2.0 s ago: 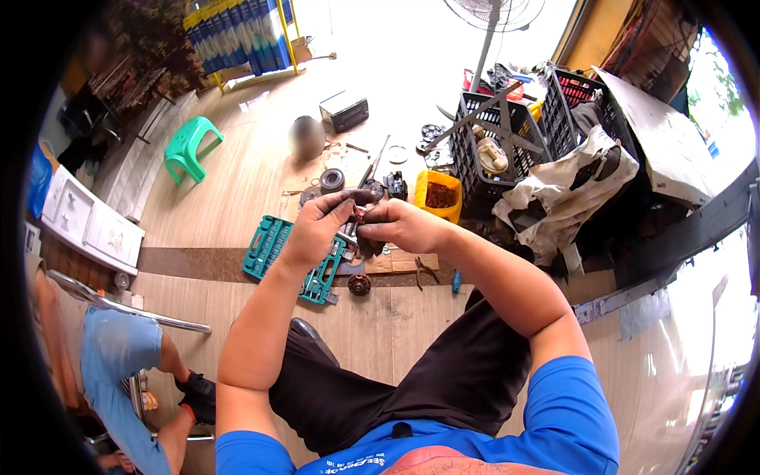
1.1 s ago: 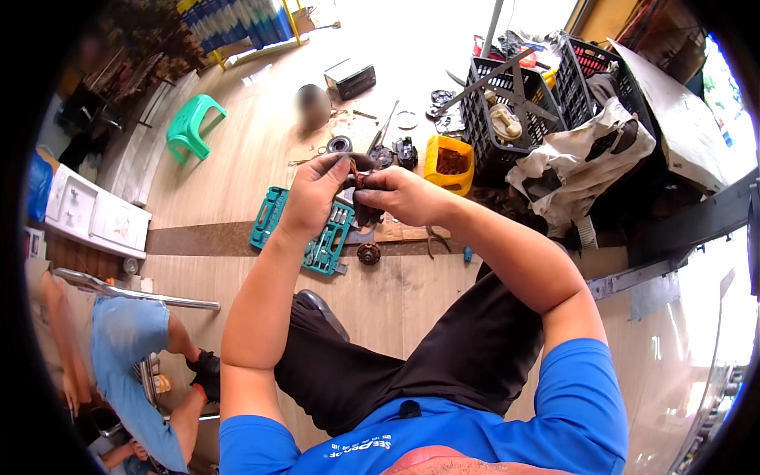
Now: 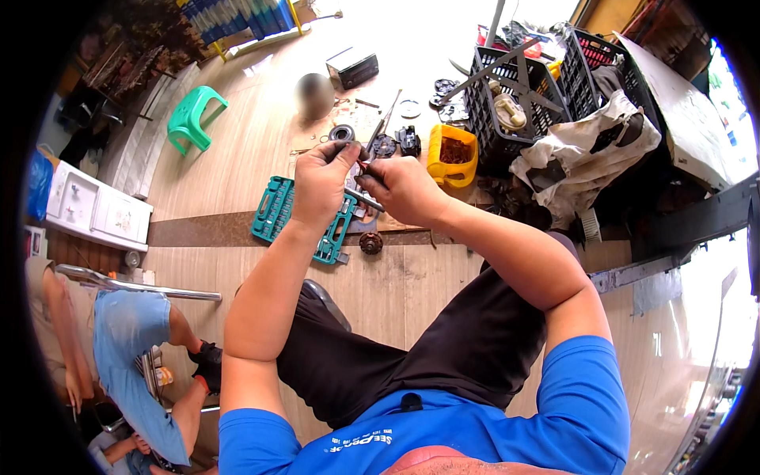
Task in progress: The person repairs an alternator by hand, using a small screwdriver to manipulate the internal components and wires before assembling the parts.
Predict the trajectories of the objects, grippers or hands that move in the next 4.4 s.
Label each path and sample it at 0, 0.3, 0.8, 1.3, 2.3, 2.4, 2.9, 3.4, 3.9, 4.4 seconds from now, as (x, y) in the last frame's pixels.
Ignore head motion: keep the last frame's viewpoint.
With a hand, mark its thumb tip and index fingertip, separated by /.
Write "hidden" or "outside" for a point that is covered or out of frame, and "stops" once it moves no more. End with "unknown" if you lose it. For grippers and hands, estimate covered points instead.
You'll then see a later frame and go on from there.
twisted copper wire: (361, 164) (359, 166) (353, 168) (326, 162) stops
left hand: (355, 145)/(363, 153) (347, 145)/(371, 152) (342, 150)/(350, 158) (310, 148)/(333, 147) (302, 146)/(325, 144) (300, 146)/(323, 145) (313, 137)/(326, 140) (300, 142)/(327, 139) (307, 139)/(326, 141) (309, 140)/(334, 143)
right hand: (359, 182)/(367, 175) (362, 185)/(358, 199) (354, 183)/(368, 185) (336, 187)/(332, 186) (331, 186)/(326, 189) (331, 190)/(329, 188) (340, 182)/(345, 178) (327, 181)/(322, 188) (333, 187)/(335, 184) (329, 185)/(327, 193)

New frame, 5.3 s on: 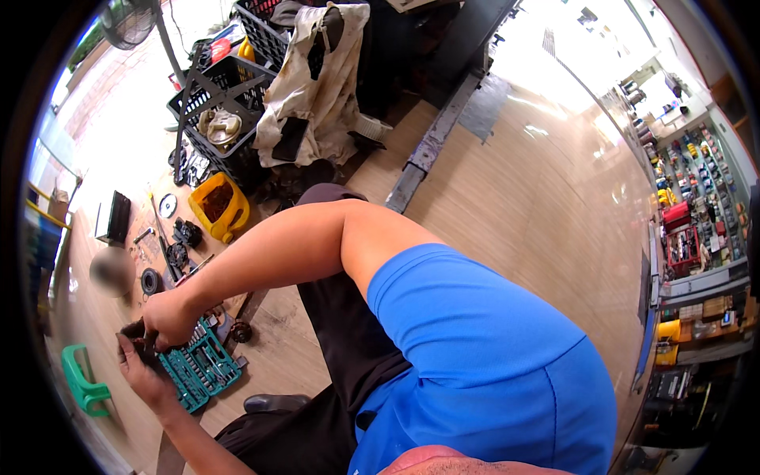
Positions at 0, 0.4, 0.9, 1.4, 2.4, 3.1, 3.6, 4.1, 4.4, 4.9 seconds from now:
twisted copper wire: (139, 341) (139, 356) (139, 350) (139, 348) (140, 346) (145, 340) (150, 356) (148, 338) (143, 344) (144, 338)
left hand: (121, 342)/(133, 330) (117, 356)/(127, 343) (117, 349)/(128, 340) (117, 348)/(126, 320) (115, 351)/(125, 324) (121, 341)/(131, 333) (119, 360)/(133, 340) (125, 335)/(137, 328) (123, 340)/(134, 324) (115, 340)/(125, 327)
right hand: (163, 350)/(163, 343) (159, 365)/(169, 369) (162, 359)/(164, 350) (160, 358)/(174, 365) (166, 355)/(176, 353) (164, 346)/(168, 335) (167, 367)/(182, 374) (166, 346)/(171, 334) (172, 362)/(184, 356) (147, 325)/(164, 345)

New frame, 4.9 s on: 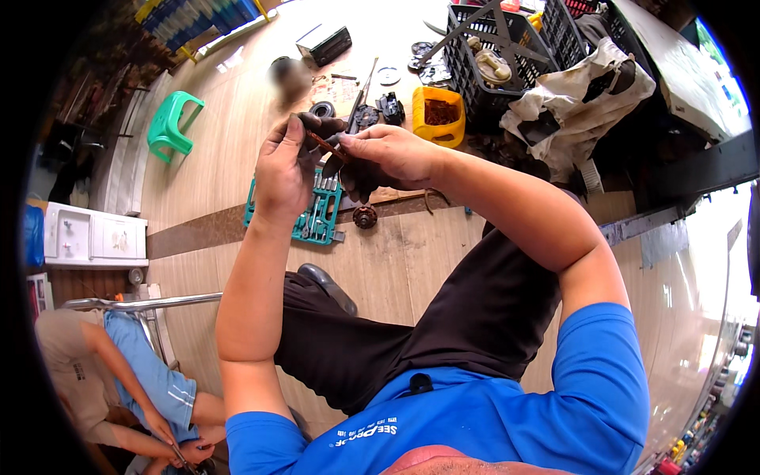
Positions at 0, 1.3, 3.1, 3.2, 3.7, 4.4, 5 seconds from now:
left hand: (289, 118)/(313, 119) (295, 126)/(321, 125) (291, 126)/(322, 115) (291, 126)/(322, 117) (306, 124)/(330, 129) (287, 119)/(317, 121) (295, 120)/(324, 122)
right hand: (341, 138)/(334, 168) (335, 176)/(342, 196) (337, 155)/(338, 185) (337, 156)/(338, 185) (338, 162)/(352, 175) (336, 154)/(338, 177) (335, 162)/(348, 165)

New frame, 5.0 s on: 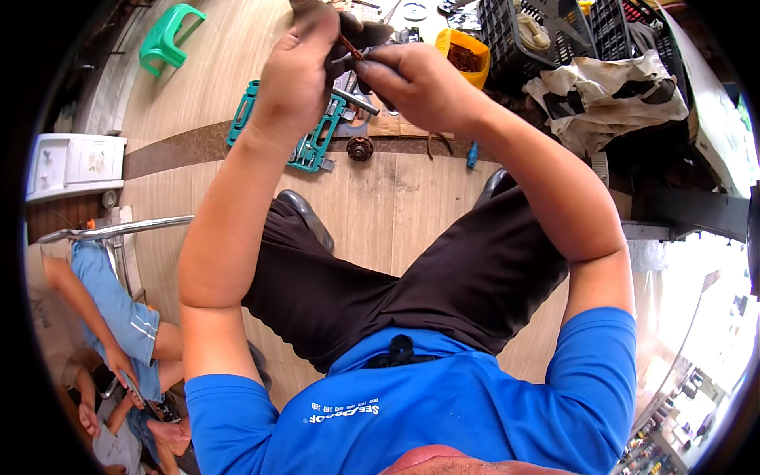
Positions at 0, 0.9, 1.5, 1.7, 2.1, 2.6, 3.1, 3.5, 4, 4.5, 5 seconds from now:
twisted copper wire: (350, 47) (357, 50) (347, 49) (353, 48) (350, 46) (344, 60) (340, 55) (348, 54) (352, 60) (353, 43) (382, 37)
left hand: (320, 15)/(354, 25) (323, 18)/(348, 28) (315, 12)/(345, 21) (322, 13)/(351, 27) (329, 17)/(359, 32) (330, 23)/(356, 50) (328, 25)/(352, 35) (333, 26)/(353, 35) (349, 33)/(364, 40) (368, 58)/(372, 61) (351, 84)/(341, 79)
right hand: (357, 73)/(369, 80) (358, 72)/(376, 80) (379, 34)/(364, 75) (370, 45)/(357, 72) (363, 65)/(363, 81) (353, 78)/(361, 87) (353, 77)/(351, 86) (354, 67)/(356, 77) (353, 77)/(357, 88) (365, 81)/(364, 79) (394, 60)/(407, 65)

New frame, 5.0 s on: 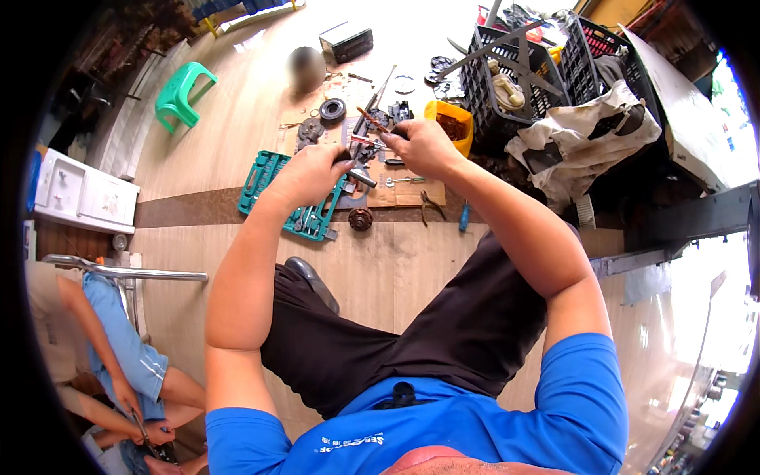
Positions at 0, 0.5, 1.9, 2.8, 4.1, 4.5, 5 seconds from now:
left hand: (349, 165)/(340, 159) (348, 185)/(339, 176) (314, 214)/(303, 207) (321, 206)/(313, 198) (322, 204)/(314, 190) (322, 206)/(314, 192) unknown
right hand: (384, 140)/(395, 143) (451, 218)/(463, 217) (459, 189)/(466, 175) (454, 190)/(451, 173) stops

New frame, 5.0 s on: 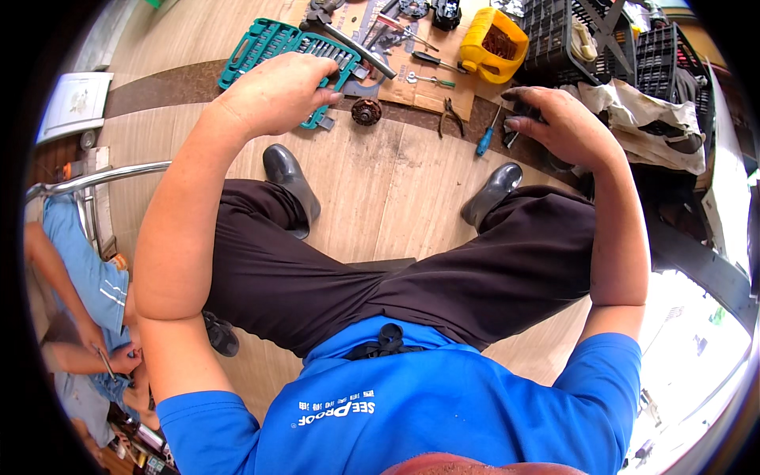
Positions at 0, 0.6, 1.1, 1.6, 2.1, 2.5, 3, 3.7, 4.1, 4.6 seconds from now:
right hand: (511, 121)/(520, 102) (515, 122)/(523, 104) (530, 128)/(523, 98) (519, 131)/(506, 106) (504, 141)/(496, 111) (476, 131)/(484, 114) (464, 125)/(477, 109) stops

